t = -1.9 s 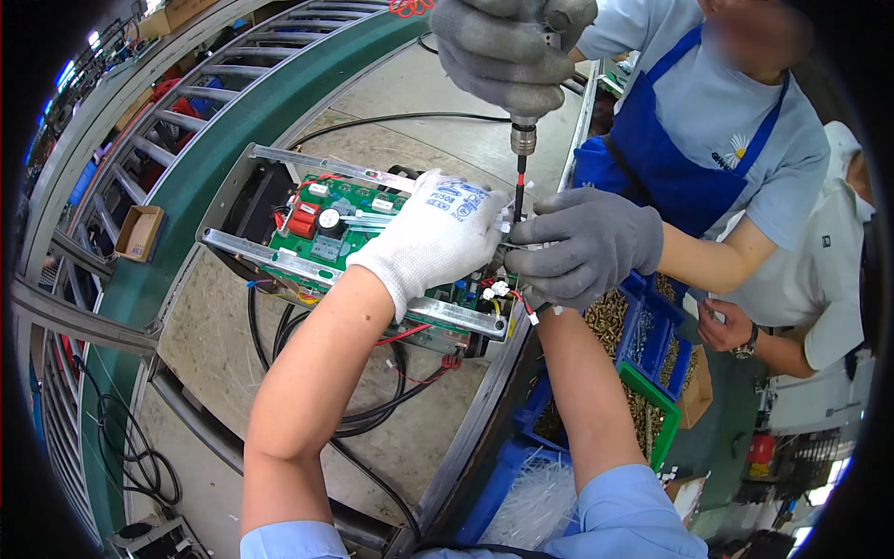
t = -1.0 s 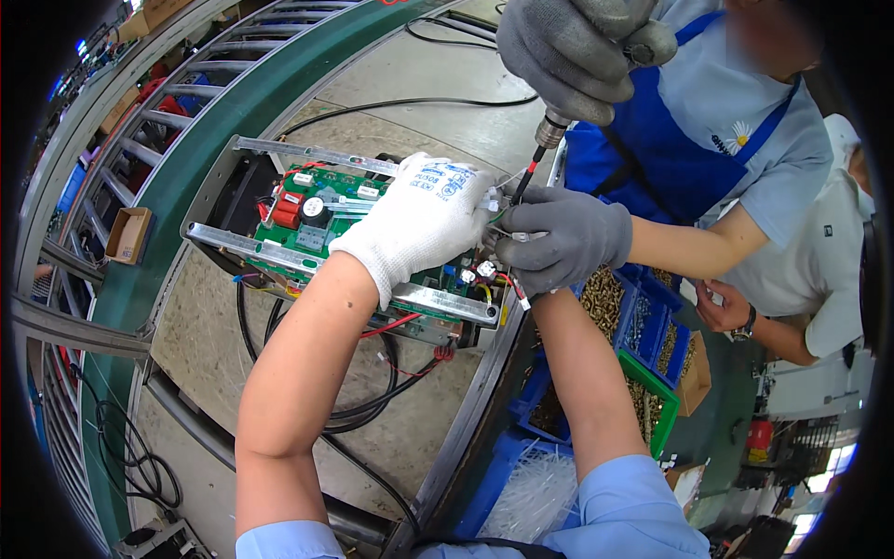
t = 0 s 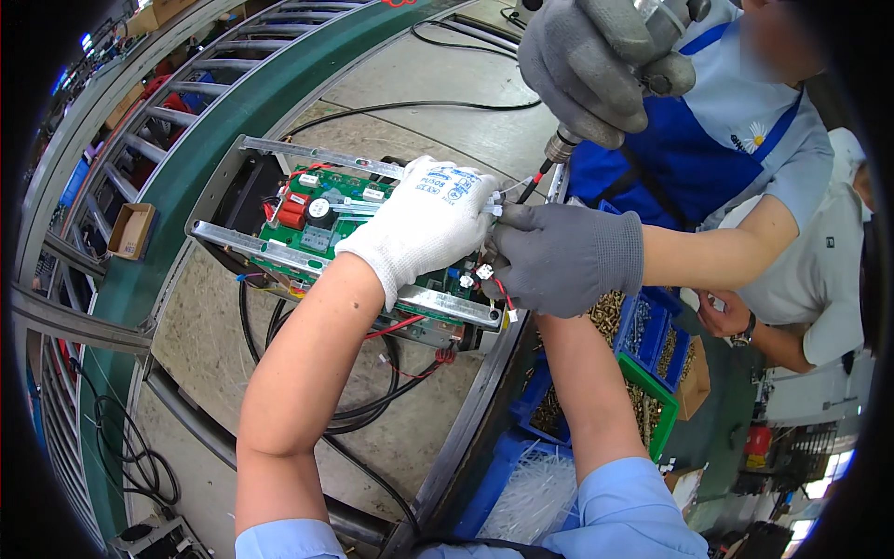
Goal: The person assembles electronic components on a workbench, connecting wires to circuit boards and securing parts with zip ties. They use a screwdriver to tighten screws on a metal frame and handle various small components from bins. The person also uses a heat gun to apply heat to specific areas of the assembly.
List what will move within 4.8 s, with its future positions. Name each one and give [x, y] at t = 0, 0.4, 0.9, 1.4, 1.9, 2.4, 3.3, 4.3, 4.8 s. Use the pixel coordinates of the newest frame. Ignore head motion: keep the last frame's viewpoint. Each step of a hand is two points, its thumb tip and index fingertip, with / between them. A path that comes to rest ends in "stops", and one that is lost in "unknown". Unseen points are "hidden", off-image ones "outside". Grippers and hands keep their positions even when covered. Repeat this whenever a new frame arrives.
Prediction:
open TIG welder chassis: [156, 542] [156, 542] [156, 542] [156, 542] [156, 542] [156, 542] outside outside outside
left hand: [481, 210]/[487, 191] [485, 210]/[488, 193] [477, 212]/[482, 191] [487, 201]/[485, 187] [356, 136]/[359, 136] unknown
right hand: [501, 265]/[505, 263] [487, 251]/[482, 250] [482, 241]/[485, 237] [547, 213]/[520, 211] [615, 436]/[590, 419] outside outside outside outside

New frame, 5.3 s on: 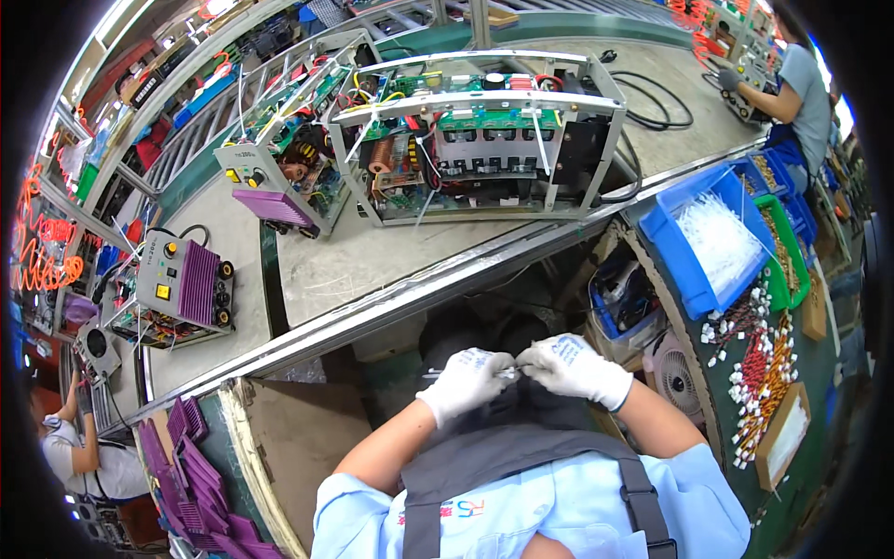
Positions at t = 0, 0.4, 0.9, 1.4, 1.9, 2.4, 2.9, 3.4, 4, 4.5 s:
bunch of white zip ties: [468, 373] [519, 217] hidden hidden hidden [533, 216] [534, 206] [541, 213] [481, 225] hidden
left hand: [513, 374]/[507, 368] [526, 219]/[527, 202] [518, 197]/[519, 200] [522, 197]/[510, 195] [526, 214]/[527, 209] [545, 216]/[546, 207] [539, 211]/[536, 205] [553, 213]/[545, 204] [542, 210]/[538, 205] [332, 69]/[336, 75]
right hand: [534, 366]/[528, 359] [599, 243]/[593, 228] [540, 201]/[532, 200] [533, 194]/[525, 185] [550, 212]/[552, 216] [556, 221]/[556, 213] [558, 223]/[557, 215] [564, 221]/[561, 215] [577, 214]/[572, 213] [593, 196]/[619, 173]

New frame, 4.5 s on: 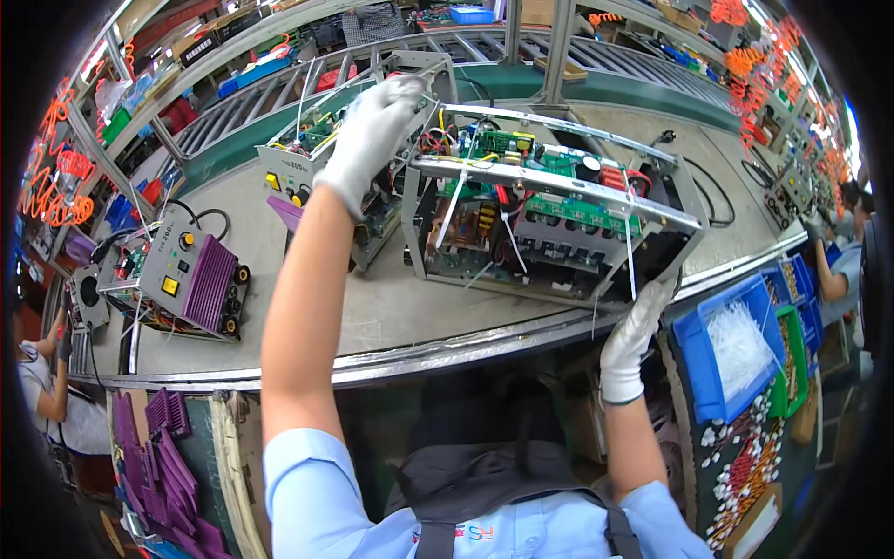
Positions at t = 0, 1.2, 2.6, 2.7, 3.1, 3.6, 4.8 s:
open TIG welder chassis: [548, 210] [513, 195] stops
bunch of white zip ties: hidden [525, 447] [296, 145] [296, 144] [317, 173] [338, 188] [342, 175]
white zip tie: hidden [558, 448] [548, 208] [537, 218] hidden hidden [556, 238]
left hand: [421, 98]/[420, 104] [525, 457]/[538, 442] [403, 189]/[421, 190] [401, 189]/[417, 190] [420, 200]/[429, 212] [443, 217]/[442, 227] [452, 225]/[450, 216]
right hand: [642, 302]/[670, 281] [539, 465]/[543, 449] [542, 244]/[540, 237] [541, 251]/[529, 244] [527, 246]/[516, 252] [531, 242]/[516, 264] [590, 234]/[558, 242]

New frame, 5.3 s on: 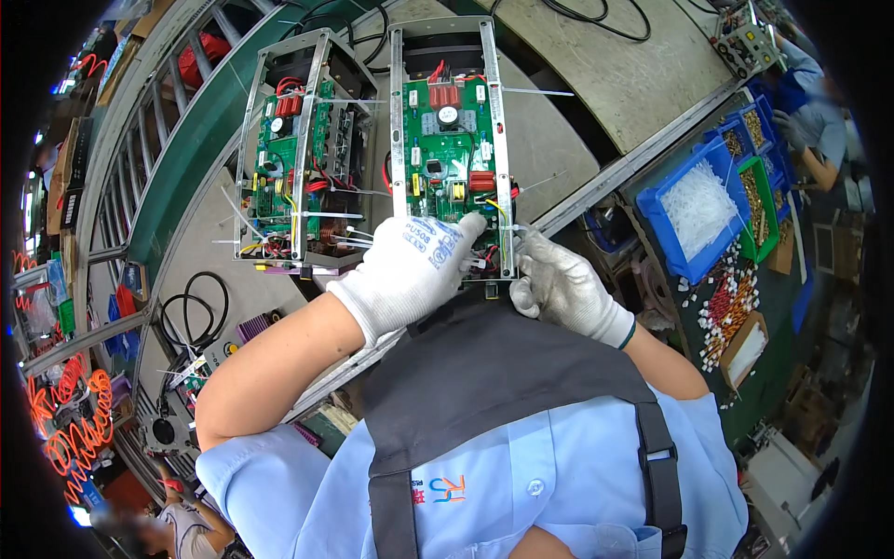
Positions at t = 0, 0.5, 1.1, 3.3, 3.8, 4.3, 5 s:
bunch of white zip ties: [356, 239] [367, 234] [374, 237] hidden hidden hidden hidden
white zip tie: [514, 228] [520, 226] [546, 226] [484, 258] [496, 252] [478, 249] [591, 201]
left hand: [459, 258]/[467, 229] [464, 263]/[473, 246] [474, 256]/[469, 241] [479, 273]/[471, 272] [475, 272]/[466, 271] [479, 256]/[461, 247] [371, 279]/[358, 250]
right hand: [536, 239]/[504, 227] [536, 256]/[545, 213] [498, 257]/[498, 245] [497, 268]/[489, 253] [506, 257]/[503, 243] [492, 276]/[486, 262] [568, 236]/[577, 180]

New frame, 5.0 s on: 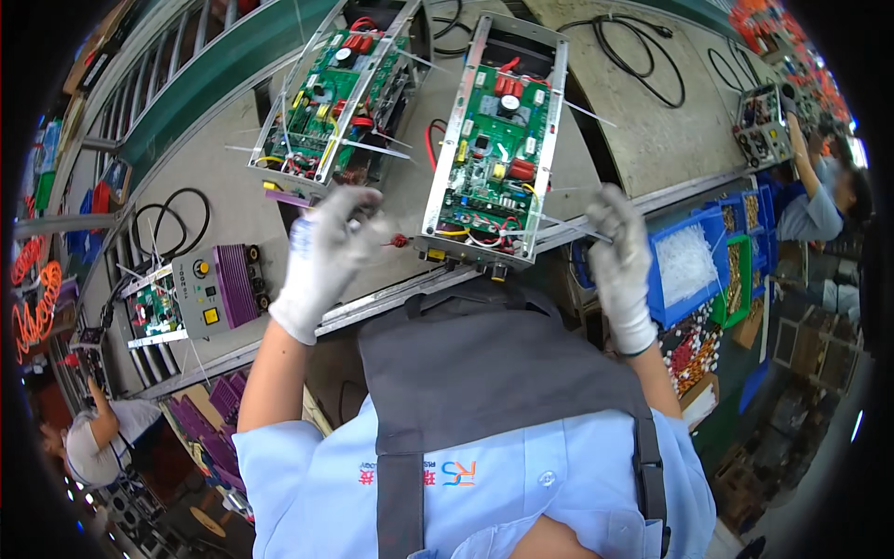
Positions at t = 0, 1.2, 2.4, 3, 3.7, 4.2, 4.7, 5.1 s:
open TIG welder chassis: [496, 147] [496, 147] [496, 147] [496, 147] [554, 205] [555, 179] [548, 194] [542, 190]
purple vented panel: hidden [247, 428] [491, 365] [536, 268] [546, 256] [536, 232] [544, 226] [540, 233]
bunch of white zip ties: hidden hidden [441, 402] [474, 272] [483, 260] [477, 248] stops
left hand: [385, 226]/[380, 196] [240, 397]/[230, 403] [484, 372]/[486, 360] [483, 264]/[487, 248] [490, 261]/[485, 243] [498, 256]/[492, 230] [511, 246]/[496, 224] [499, 251]/[489, 230]
right hand: [584, 236]/[603, 191] [626, 205]/[637, 186] [472, 368]/[483, 330] [565, 260]/[574, 251] [567, 244]/[584, 230] [555, 241]/[563, 211] [606, 221]/[595, 199] [618, 217]/[597, 186]

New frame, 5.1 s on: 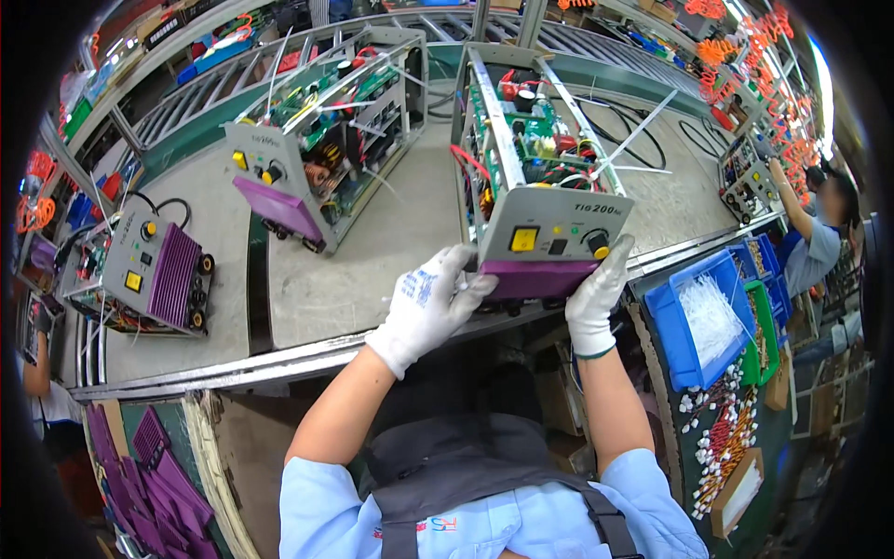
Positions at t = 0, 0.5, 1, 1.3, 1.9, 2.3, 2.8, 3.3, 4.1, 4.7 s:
open TIG welder chassis: [538, 175] [545, 174] [519, 183] [490, 193] [492, 219] stops
purple vented panel: [539, 279] [568, 282] [594, 271] [621, 254] stops
bunch of white zip ties: [458, 285] hidden hidden hidden [477, 354] [442, 377] [493, 363] hidden hidden hidden
red wire with ferrite ring and white connector: [429, 298] [429, 298] [429, 298] [429, 298] [582, 319] [580, 330] [604, 306] [532, 294] [544, 322] [582, 275]
left hand: [487, 283]/[476, 258] [438, 121]/[438, 115] [403, 118]/[403, 111] [353, 219]/[329, 194] [492, 354]/[490, 342] [518, 358]/[517, 334] [528, 341]/[531, 341] [470, 297]/[469, 295] [549, 268]/[526, 275] [468, 313]/[463, 304]
right hand: [630, 241]/[600, 223] [633, 241]/[639, 222] [642, 215]/[636, 203] [626, 174]/[624, 164] [561, 326]/[554, 317] [543, 345]/[533, 337] [575, 346]/[569, 337] [474, 355]/[474, 356] [500, 369]/[494, 361] [532, 276]/[541, 280]

